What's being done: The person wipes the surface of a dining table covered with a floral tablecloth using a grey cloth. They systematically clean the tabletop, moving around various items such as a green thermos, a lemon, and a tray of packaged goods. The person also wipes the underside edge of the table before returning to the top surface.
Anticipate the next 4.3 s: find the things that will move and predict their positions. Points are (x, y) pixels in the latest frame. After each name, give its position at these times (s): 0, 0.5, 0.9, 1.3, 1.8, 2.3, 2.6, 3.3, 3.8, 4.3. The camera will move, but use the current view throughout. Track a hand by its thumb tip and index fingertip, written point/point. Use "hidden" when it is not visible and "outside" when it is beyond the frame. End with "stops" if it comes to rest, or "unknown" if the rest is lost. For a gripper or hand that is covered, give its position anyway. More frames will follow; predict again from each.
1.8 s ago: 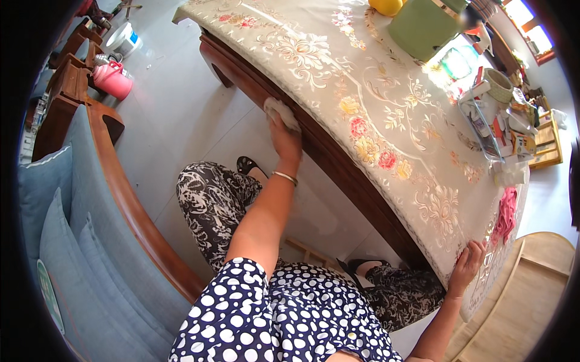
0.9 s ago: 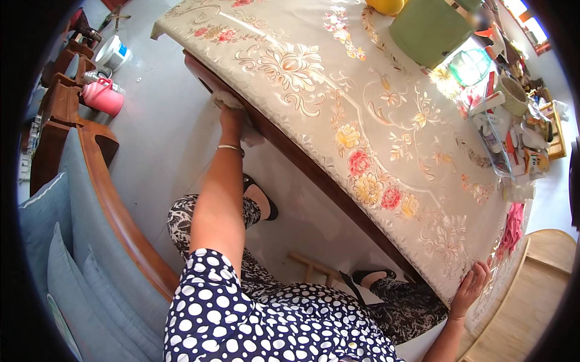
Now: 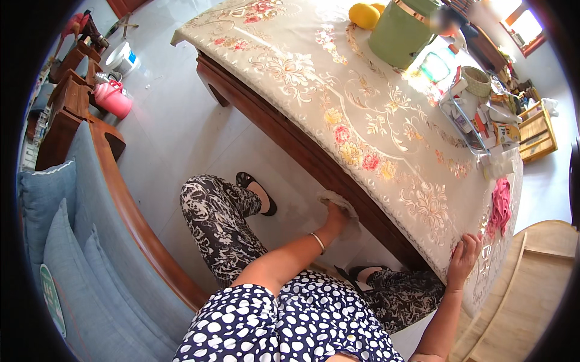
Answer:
grey cloth: (340, 203) (274, 127) (232, 96) (240, 105) (291, 147) (343, 199) (308, 159) (255, 128) (281, 153) (332, 205)
left hand: (343, 205)/(341, 194) (282, 140)/(268, 127) (244, 102)/(233, 98) (253, 110)/(242, 108) (300, 155)/(289, 147) (353, 210)/(335, 193) (316, 173)/(302, 156) (244, 109)/(241, 109) (269, 133)/(261, 137) (329, 187)/(321, 185)

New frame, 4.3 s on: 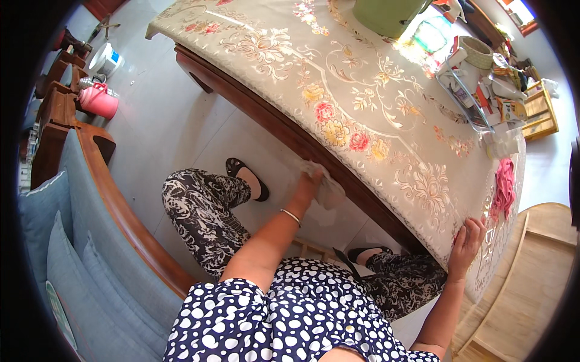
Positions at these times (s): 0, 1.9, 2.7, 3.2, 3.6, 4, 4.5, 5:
grey cloth: (325, 187) (257, 120) (364, 210) (278, 134) (223, 97) (232, 114) (338, 193) (349, 224)
left hand: (321, 168)/(313, 167) (243, 101)/(235, 104) (354, 188)/(342, 187) (288, 131)/(272, 129) (235, 92)/(227, 97) (245, 105)/(245, 110) (326, 174)/(319, 170) (335, 234)/(345, 216)
right hand: (465, 227)/(467, 222) (468, 232)/(470, 225) (466, 227)/(469, 222) (466, 229)/(468, 224) (468, 233)/(470, 226) (467, 230)/(469, 224) (465, 228)/(468, 221) (400, 265)/(404, 261)

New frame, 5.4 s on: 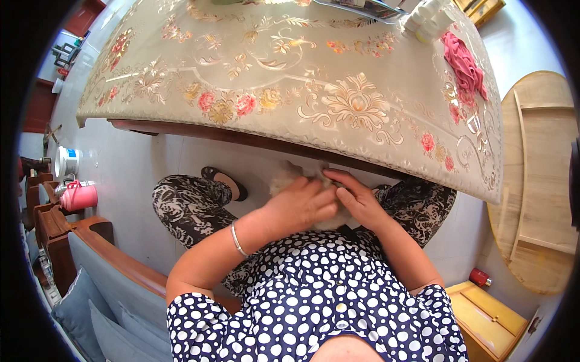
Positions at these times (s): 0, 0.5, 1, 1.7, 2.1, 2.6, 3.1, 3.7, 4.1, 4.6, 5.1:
grey cloth: (313, 192) (312, 222) (277, 179) (250, 154) (339, 170) (412, 187) (360, 174) (281, 161) (384, 181) (432, 190) (370, 177)
left hand: (315, 211)/(324, 205) (300, 190)/(322, 176) (156, 97)/(141, 89) (164, 90)/(158, 79) (167, 80)/(160, 73) (155, 77)/(151, 77) (165, 74)/(160, 73) (170, 73)/(164, 72) (166, 73)/(160, 73) stops
right hand: (339, 194)/(329, 177) (302, 209)/(294, 182) (269, 167)/(269, 169) (258, 133)/(250, 134) (352, 158)/(343, 158) (422, 177)/(416, 175) (379, 161)/(371, 157) (292, 144)/(287, 142) (397, 170)/(391, 166) (446, 178)/(447, 174) (380, 168)/(378, 164)

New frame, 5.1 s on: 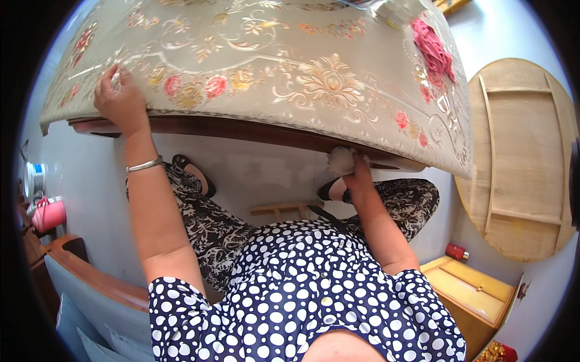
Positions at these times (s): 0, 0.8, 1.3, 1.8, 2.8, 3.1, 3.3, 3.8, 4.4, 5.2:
grey cloth: (342, 161) (296, 157) (406, 168) (388, 164) (278, 136) (364, 158) (401, 182) (376, 162) (211, 132) (385, 161)
right hand: (352, 152)/(349, 147) (307, 139)/(298, 137) (423, 159)/(419, 154) (385, 162)/(396, 150) (289, 155)/(281, 139) (373, 169)/(367, 152) (404, 174)/(400, 159) (381, 165)/(378, 151) (218, 146)/(213, 132) (391, 169)/(392, 151)

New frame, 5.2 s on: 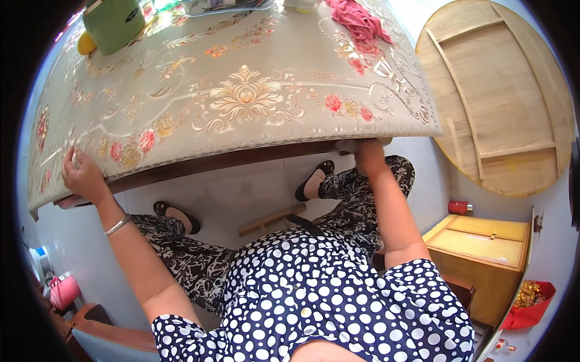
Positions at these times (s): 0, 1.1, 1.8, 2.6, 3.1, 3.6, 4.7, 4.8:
grey cloth: (348, 146) (308, 161) (157, 175) (306, 158) (370, 157) (276, 164) (230, 163) (257, 162)
left hand: (77, 149)/(73, 148) (79, 145)/(75, 145) (85, 141)/(79, 141) (79, 147)/(74, 146) (77, 148)/(73, 145) (82, 143)/(77, 144) stops
right hand: (356, 151)/(351, 134) (309, 166)/(311, 146) (172, 189)/(161, 183) (318, 163)/(305, 150) (374, 143)/(382, 132) (287, 173)/(277, 155) (244, 170)/(230, 163) (274, 167)/(260, 159)

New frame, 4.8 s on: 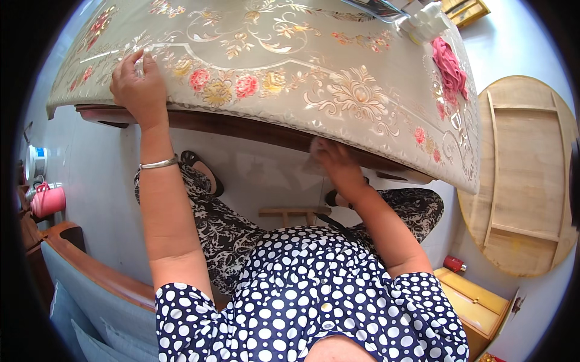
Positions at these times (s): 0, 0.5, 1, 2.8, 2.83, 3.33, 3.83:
grey cloth: (315, 154) (374, 167) (274, 145) (411, 168) (422, 159) (444, 133) (437, 135)
left hand: (147, 55)/(141, 52) (142, 56)/(137, 54) (148, 55)/(143, 53) (136, 67)/(135, 59) (136, 67)/(135, 59) (136, 66)/(134, 60) (140, 63)/(133, 57)
right hand: (329, 165)/(320, 152) (376, 172)/(382, 156) (286, 154)/(275, 141) (428, 172)/(433, 156) (439, 163)/(441, 150) (442, 151)/(468, 136) (457, 134)/(461, 127)

